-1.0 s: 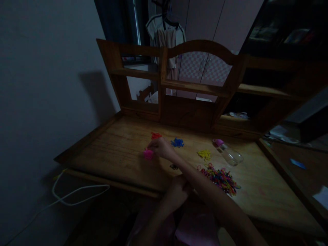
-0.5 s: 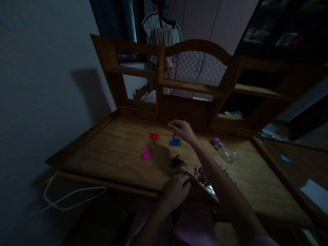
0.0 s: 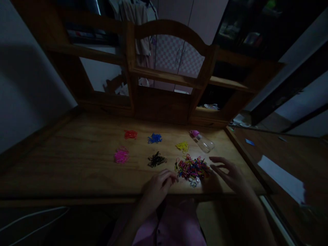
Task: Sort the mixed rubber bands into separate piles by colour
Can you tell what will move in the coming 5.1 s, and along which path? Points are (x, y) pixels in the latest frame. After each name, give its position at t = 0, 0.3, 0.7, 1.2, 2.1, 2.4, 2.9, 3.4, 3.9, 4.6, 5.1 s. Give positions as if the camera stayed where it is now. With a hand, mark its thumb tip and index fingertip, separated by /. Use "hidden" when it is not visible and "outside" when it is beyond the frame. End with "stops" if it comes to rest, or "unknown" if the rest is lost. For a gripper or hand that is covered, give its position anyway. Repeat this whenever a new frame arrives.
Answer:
blue rubber band: hidden hidden hidden hidden hidden hidden hidden hidden (206, 161) (195, 153) (162, 137)
right hand: (213, 166)/(210, 160) (206, 168)/(197, 163) (198, 165)/(191, 164) (205, 165)/(201, 163) (202, 171)/(199, 170) (206, 167)/(204, 164) (204, 162)/(201, 157) (204, 163)/(203, 161) (207, 162)/(207, 162) (195, 152)/(194, 152) (162, 136)/(162, 133)

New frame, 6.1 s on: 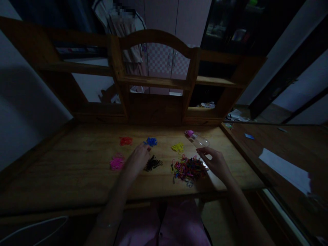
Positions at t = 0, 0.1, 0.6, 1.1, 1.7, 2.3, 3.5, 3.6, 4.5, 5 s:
yellow rubber band: hidden hidden hidden hidden (178, 158) (178, 156) (184, 146) (183, 150) (182, 146) hidden
left hand: (147, 151)/(152, 150) (147, 150)/(153, 146) (174, 169)/(179, 161) (176, 173)/(178, 159) (171, 173)/(174, 158) (171, 173)/(176, 160) (170, 167)/(173, 159) stops
right hand: (200, 153)/(196, 152) (204, 156)/(199, 154) (187, 160)/(181, 158) (187, 163)/(183, 162) (180, 161)/(179, 161) (182, 159)/(179, 157) (187, 147)/(185, 144) (185, 152)/(183, 150) (185, 149)/(181, 146) (186, 172)/(180, 169)

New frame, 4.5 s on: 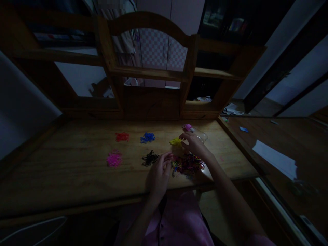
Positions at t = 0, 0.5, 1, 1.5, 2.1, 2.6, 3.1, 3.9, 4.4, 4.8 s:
yellow rubber band: hidden hidden hidden hidden hidden hidden hidden (173, 161) (176, 158) (180, 152)
right hand: (184, 143)/(180, 140) (186, 165)/(179, 163) (186, 164)/(181, 164) (186, 164)/(182, 164) (185, 165)/(182, 164) (178, 161)/(172, 162) (177, 163)/(172, 165) (181, 162)/(172, 163) (181, 161)/(177, 162) (185, 154)/(181, 155)

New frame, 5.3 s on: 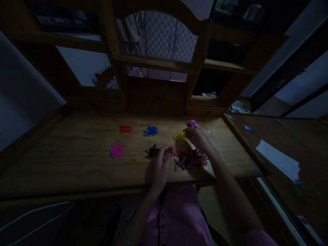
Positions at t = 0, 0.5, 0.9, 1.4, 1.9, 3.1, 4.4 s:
left hand: (171, 153)/(172, 148) (171, 153)/(173, 149) (172, 154)/(177, 152) stops
right hand: (187, 135)/(182, 133) (197, 138)/(196, 141) (210, 155)/(208, 153) (203, 160)/(201, 156) (207, 159)/(203, 156) (208, 168)/(205, 165) (208, 167)/(206, 163)

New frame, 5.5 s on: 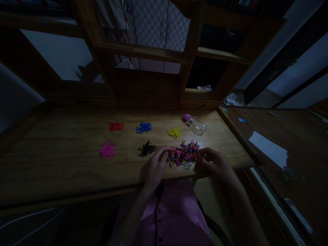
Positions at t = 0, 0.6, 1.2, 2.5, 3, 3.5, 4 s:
yellow rubber band: hidden hidden hidden (199, 154) (187, 139) (171, 142) (170, 142)
right hand: (201, 159)/(199, 154) (208, 151)/(205, 147) (201, 158)/(198, 157) (202, 154)/(201, 156) (188, 137)/(188, 138) (188, 134)/(186, 132) (181, 144)/(173, 145)

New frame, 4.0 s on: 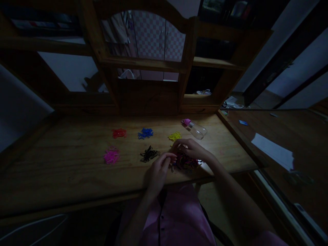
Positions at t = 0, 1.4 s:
left hand: (170, 158)/(176, 157) (189, 146)/(187, 147)
right hand: (183, 148)/(174, 150) (217, 149)/(209, 150)

